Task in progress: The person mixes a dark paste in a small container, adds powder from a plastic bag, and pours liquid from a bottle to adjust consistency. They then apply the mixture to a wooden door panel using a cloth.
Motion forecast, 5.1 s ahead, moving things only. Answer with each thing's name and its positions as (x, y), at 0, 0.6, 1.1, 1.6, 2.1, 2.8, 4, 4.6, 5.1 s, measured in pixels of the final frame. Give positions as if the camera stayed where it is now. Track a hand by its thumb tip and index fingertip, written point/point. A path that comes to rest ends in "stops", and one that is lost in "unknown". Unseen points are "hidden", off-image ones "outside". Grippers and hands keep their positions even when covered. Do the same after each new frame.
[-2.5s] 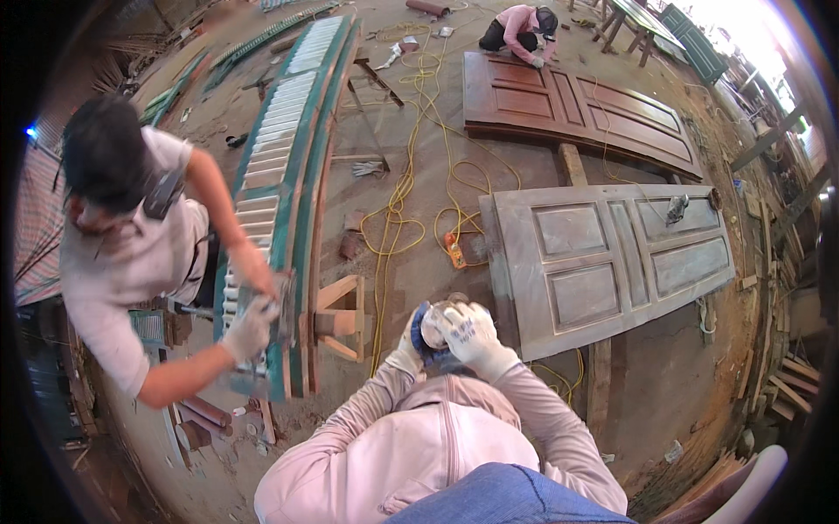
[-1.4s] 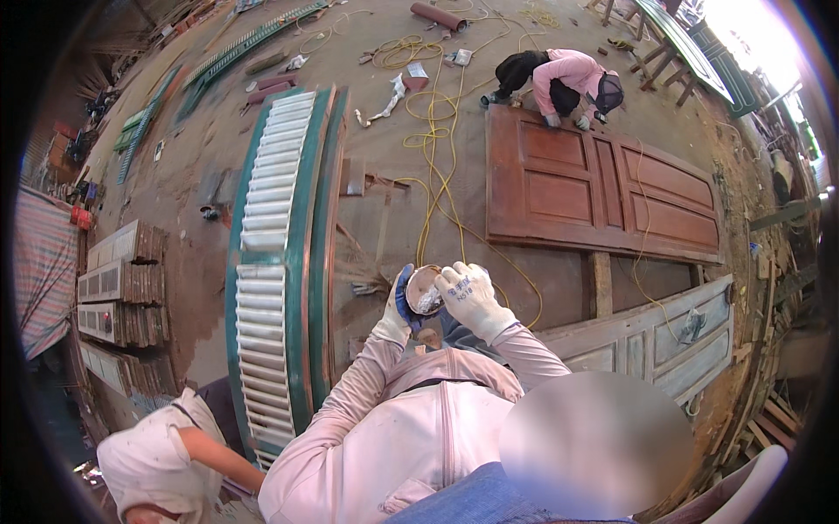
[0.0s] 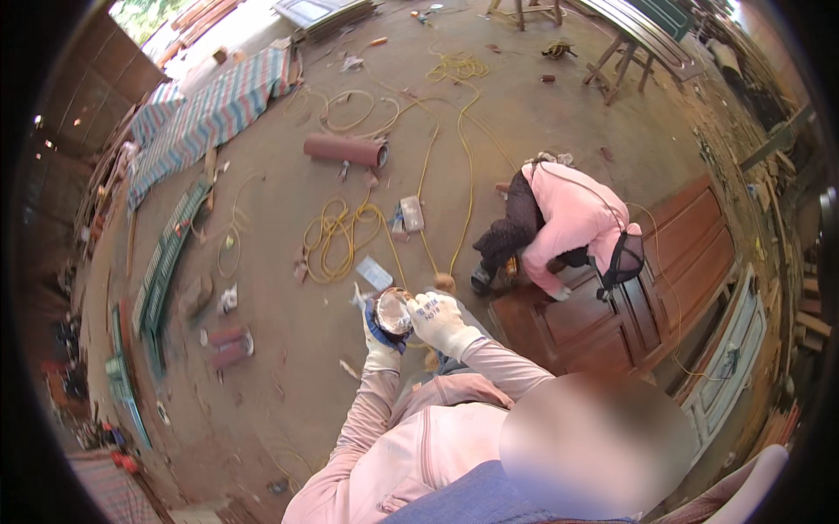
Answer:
small metal can of paste: (393, 312) (407, 151) (435, 89) (461, 45) (476, 32) outside outside outside outside
flat metal spatula: (405, 304) (414, 141) (446, 76) (467, 36) (484, 20) outside outside outside outside
left hand: (369, 300)/(392, 291) (386, 145)/(401, 141) (420, 84)/(434, 81) (451, 39)/(460, 40) (465, 27)/(468, 29) outside outside outside outside
right hand: (415, 317)/(413, 311) (422, 139)/(423, 144) (437, 70)/(438, 72) (468, 36)/(470, 38) (483, 16)/(483, 21) outside outside outside outside

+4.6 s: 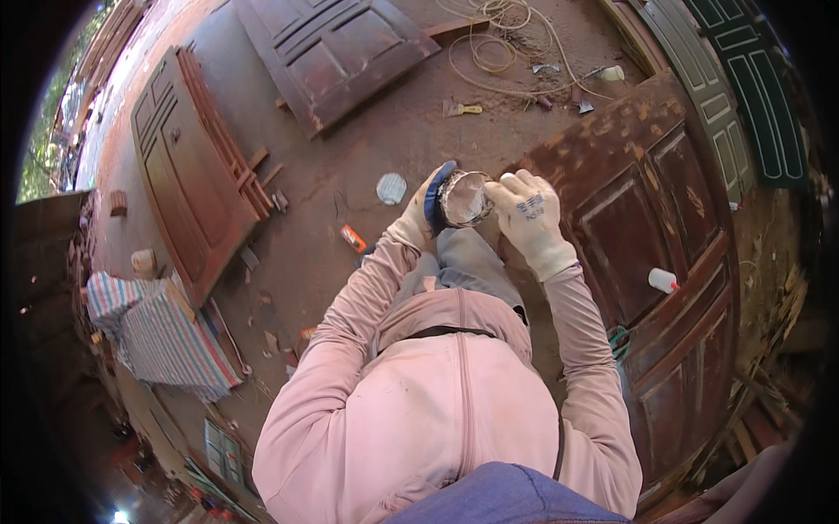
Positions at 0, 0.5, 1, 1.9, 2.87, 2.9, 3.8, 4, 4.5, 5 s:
small metal can of paste: (464, 198) (490, 111) (510, 46) outside outside outside outside outside outside outside
flat metal spatula: (478, 199) (511, 101) (508, 53) outside outside outside outside outside outside outside
left hand: (446, 167)/(471, 171) (476, 90)/(480, 87) (497, 27)/(502, 31) outside outside outside outside outside outside outside
right hand: (496, 203)/(493, 196) (515, 105)/(515, 111) (515, 47)/(508, 48) outside outside outside outside outside outside outside

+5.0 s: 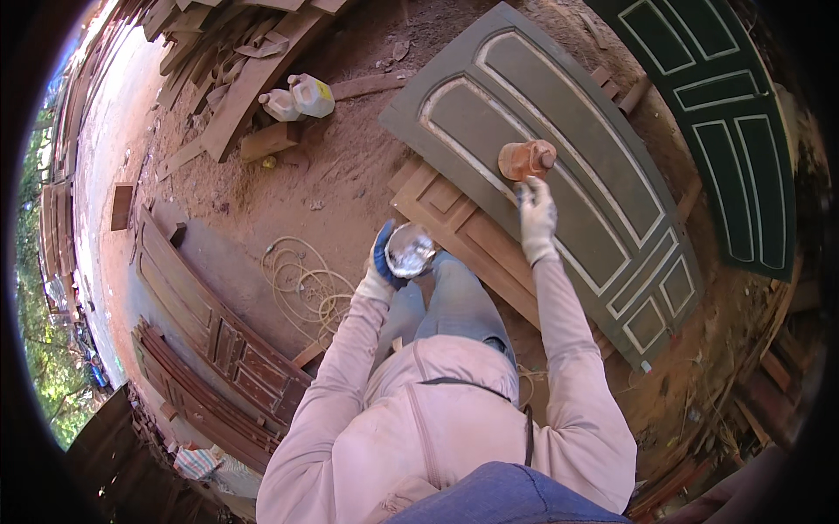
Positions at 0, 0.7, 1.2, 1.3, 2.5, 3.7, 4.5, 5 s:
small metal can of paste: (409, 249) (414, 260) (525, 181) (530, 180) (523, 184) (374, 270) (357, 319) (361, 323)
flat metal spatula: (419, 252) (424, 266) (538, 191) (542, 190) (535, 193) (391, 260) (361, 307) (363, 311)
orange-stained plastic bottle: (526, 160) (526, 160) (526, 160) (526, 160) (526, 160) (481, 245) (435, 354) (447, 360)
left hand: (385, 222)/(416, 224) (397, 234)/(420, 237) (519, 152)/(533, 159) (521, 150)/(531, 158) (520, 158)/(530, 166) (338, 263)/(365, 245) (330, 324)/(333, 310) (334, 325)/(336, 314)
right hand: (516, 186)/(531, 176) (540, 167)/(551, 167) (536, 167)/(546, 166) (537, 171)/(546, 166) (573, 186)/(569, 168) (441, 252)/(445, 209) (384, 363)/(370, 325) (386, 359)/(375, 322)

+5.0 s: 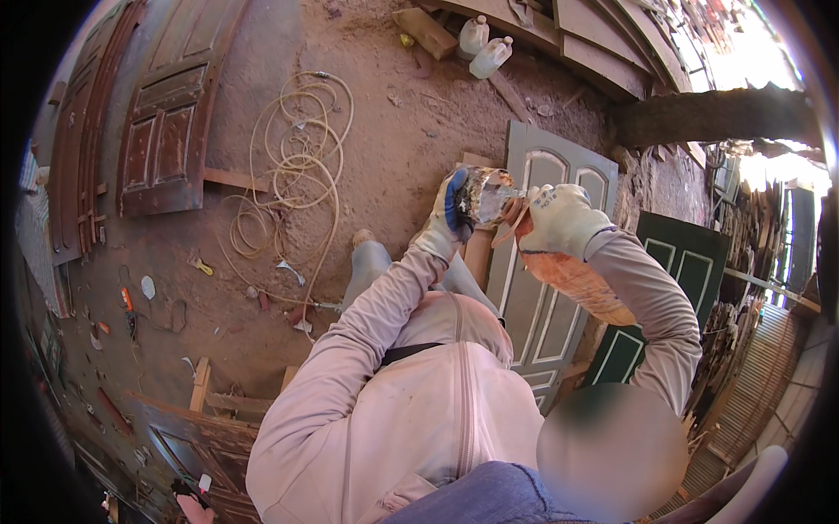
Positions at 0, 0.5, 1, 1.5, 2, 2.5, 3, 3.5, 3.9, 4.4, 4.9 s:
small metal can of paste: (486, 196) (491, 197) (494, 202) (497, 205) (512, 205) (468, 204) (473, 198) (487, 193) (483, 188) stops
flat metal spatula: (511, 193) (516, 193) (518, 197) (519, 202) (529, 204) (478, 208) (481, 197) (493, 196) (490, 185) stops
orange-stained plastic bottle: (574, 272) (579, 276) (582, 279) (586, 280) (575, 269) (544, 232) (564, 220) stops
left hand: (459, 172)/(474, 169) (463, 173)/(478, 172) (468, 176)/(484, 176) (476, 180)/(492, 179) (496, 179)/(520, 186) (460, 175)/(472, 188) (466, 170)/(480, 184) (483, 165)/(498, 177) (477, 159)/(491, 170) (470, 158)/(486, 166) (468, 160)/(490, 170)
right hand: (531, 236)/(542, 208) (534, 237)/(546, 209) (538, 242)/(552, 214) (543, 244)/(555, 222) (547, 246)/(561, 223) (541, 234)/(553, 246) (554, 223)/(563, 241) (558, 245)/(575, 254) (557, 233)/(576, 230) (563, 242)/(570, 236) (565, 243)/(571, 234)

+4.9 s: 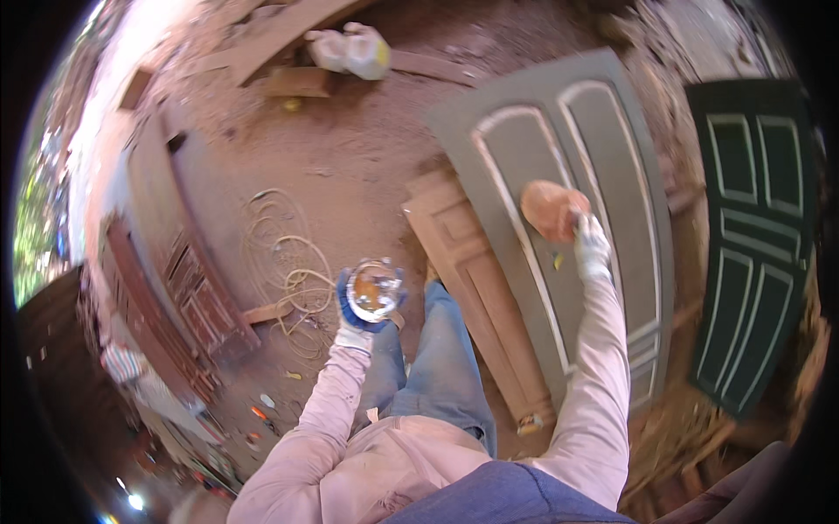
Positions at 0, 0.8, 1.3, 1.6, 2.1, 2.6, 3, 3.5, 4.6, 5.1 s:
small metal can of paste: (374, 290) (398, 281) (312, 323) (287, 364) (296, 425) (298, 439) (298, 437) (318, 438) stops
flat metal spatula: (385, 279) (420, 272) (317, 307) (265, 387) (281, 447) (289, 468) (301, 460) (316, 449) (314, 448) (303, 455)
left hand: (340, 272)/(375, 258) (364, 265)/(382, 250) (285, 330)/(292, 303) (264, 369)/(264, 349) (279, 427)/(276, 417) (290, 447)/(280, 436) (304, 451)/(289, 437) (325, 451)/(310, 440) (312, 452)/(300, 441) (309, 447)/(297, 437)
right hand: (578, 229)/(582, 212) (585, 210)/(589, 211) (478, 195)/(477, 177) (268, 383)/(249, 373) (286, 446)/(279, 449) (284, 466)/(285, 470) (290, 456)/(289, 454) (309, 455)/(313, 446) (307, 452)/(311, 446) (303, 464)/(301, 465)

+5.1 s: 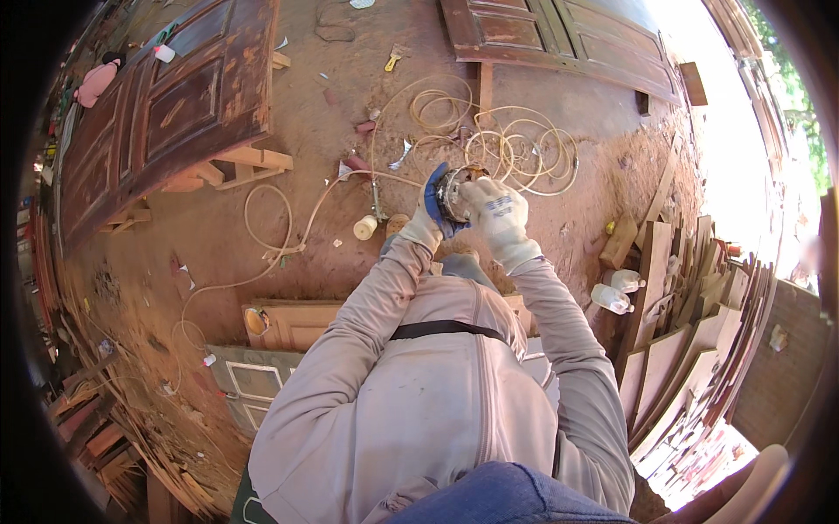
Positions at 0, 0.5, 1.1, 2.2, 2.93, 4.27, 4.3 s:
small metal can of paste: (459, 194) (470, 203) stops
flat metal spatula: (483, 207) (490, 193) (499, 224) (478, 219) (496, 203) (496, 218) (494, 218)
left hand: (436, 166)/(467, 171) (452, 172)/(481, 177) (453, 177)/(480, 184) (454, 177)/(482, 185) (462, 179)/(488, 188) (457, 177)/(485, 189) (455, 176)/(482, 188)
right hand: (474, 200)/(469, 191) (498, 204)/(491, 198) (495, 204)/(488, 210) (485, 225)/(484, 224) (496, 200)/(495, 197) (502, 221)/(500, 218) (499, 224)/(497, 222)

